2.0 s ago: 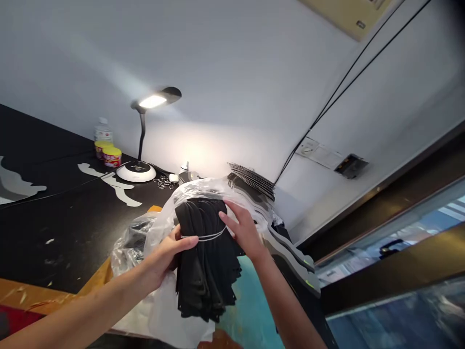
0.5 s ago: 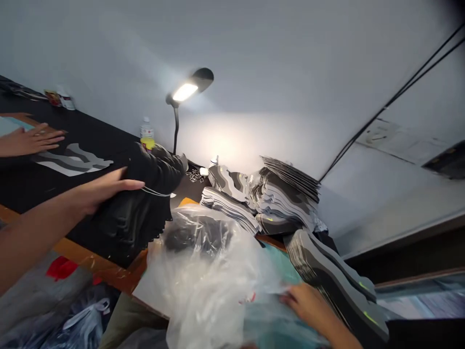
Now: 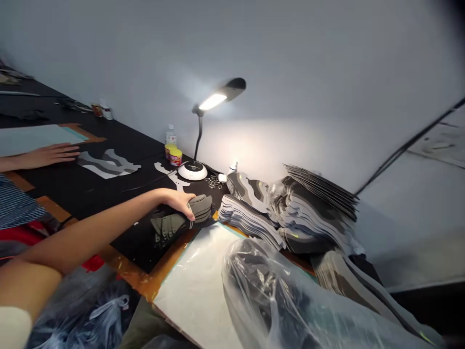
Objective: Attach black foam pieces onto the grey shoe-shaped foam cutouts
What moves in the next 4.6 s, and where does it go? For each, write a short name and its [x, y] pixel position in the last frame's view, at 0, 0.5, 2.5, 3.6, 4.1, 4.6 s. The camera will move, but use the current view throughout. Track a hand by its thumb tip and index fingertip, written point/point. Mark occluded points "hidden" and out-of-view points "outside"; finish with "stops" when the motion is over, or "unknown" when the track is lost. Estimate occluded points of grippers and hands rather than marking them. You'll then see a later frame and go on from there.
clear plastic bag: [240, 285] [261, 274] outside [328, 328] stops
grey shoe-shaped foam cutout: hidden hidden [200, 275] [211, 290] [224, 292] [224, 292]
left hand: [193, 216]/[196, 202] [180, 216]/[179, 202] [227, 300]/[234, 304] [205, 293]/[204, 286] [178, 216]/[176, 211] [175, 206]/[179, 205]

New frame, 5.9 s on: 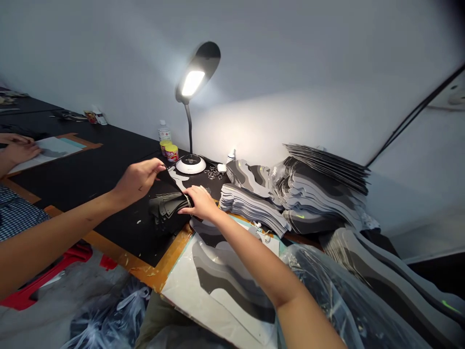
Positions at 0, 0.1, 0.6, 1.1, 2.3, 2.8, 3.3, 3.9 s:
black foam strip: hidden [154, 156] [202, 215] [228, 284] [240, 301] [236, 316] [236, 348] [165, 194]
right hand: [178, 214]/[182, 194] [178, 212]/[182, 194] [219, 222]/[216, 222] [251, 286]/[251, 283] [272, 319]/[268, 302] outside outside [189, 207]/[194, 206]

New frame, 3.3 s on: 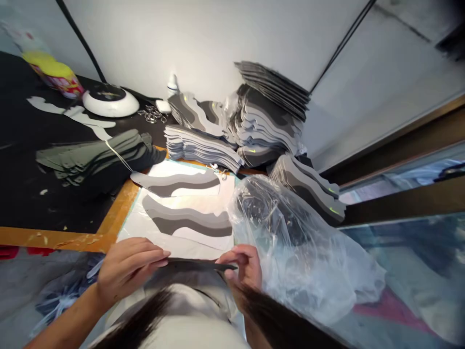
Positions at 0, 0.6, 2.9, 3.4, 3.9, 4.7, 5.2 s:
banded bundle of black foam pieces: [98, 162] [97, 156] [128, 147] stops
banded bundle of black foam pieces: [263, 210] [263, 210] [263, 210] [263, 210] [267, 201] [289, 208] [299, 250]
clear plastic bag: [298, 247] [298, 247] [298, 247] [294, 234] [285, 222] [302, 207] [313, 197]
black foam strip: [195, 264] [65, 145] hidden hidden hidden hidden hidden
left hand: [166, 254]/[169, 255] [39, 147]/[40, 154] [222, 229]/[232, 223] [287, 253]/[281, 265] [239, 177]/[236, 183] unknown
right hand: [225, 261]/[227, 252] [118, 160]/[128, 158] [359, 252]/[340, 246] [326, 260]/[315, 251] [281, 219]/[280, 192] [314, 242]/[319, 218] [319, 269]/[306, 215]

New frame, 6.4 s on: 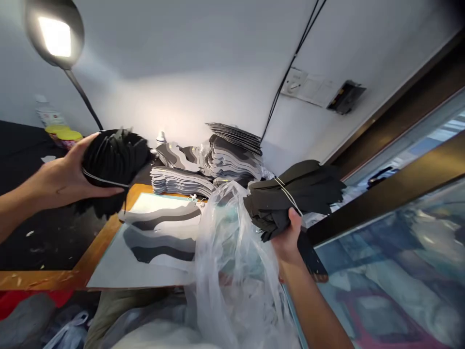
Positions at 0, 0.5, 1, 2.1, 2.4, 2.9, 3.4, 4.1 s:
banded bundle of black foam pieces: [115, 170] [160, 190] [215, 214] [215, 214] [215, 214] [215, 214] [215, 214] [233, 218]
banded bundle of black foam pieces: [292, 197] [191, 196] [72, 196] [88, 201] [99, 192] [82, 198] [87, 203] hidden
clear plastic bag: [232, 267] [232, 267] [232, 267] [232, 267] [232, 267] [232, 267] [232, 267] [248, 238]

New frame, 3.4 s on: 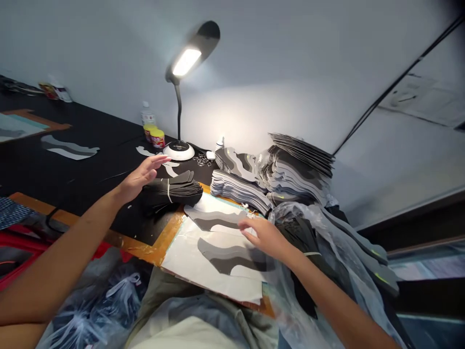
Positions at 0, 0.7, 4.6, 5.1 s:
clear plastic bag: [320, 267] [337, 285] hidden hidden
right hand: [245, 233]/[239, 228] [304, 284]/[291, 268] unknown

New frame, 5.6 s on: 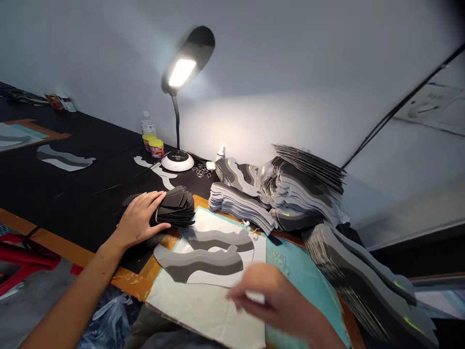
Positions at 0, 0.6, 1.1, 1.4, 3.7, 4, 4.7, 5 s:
left hand: [169, 219]/[166, 193] [165, 211]/[163, 195] [166, 207]/[162, 193] [167, 209]/[160, 193] [164, 225]/[159, 193] [162, 200]/[157, 200] [76, 197]/[66, 200] [93, 204]/[95, 213]
right hand: [217, 276]/[217, 269] [179, 207]/[176, 194] [173, 202]/[175, 188] [179, 197]/[180, 190] unknown

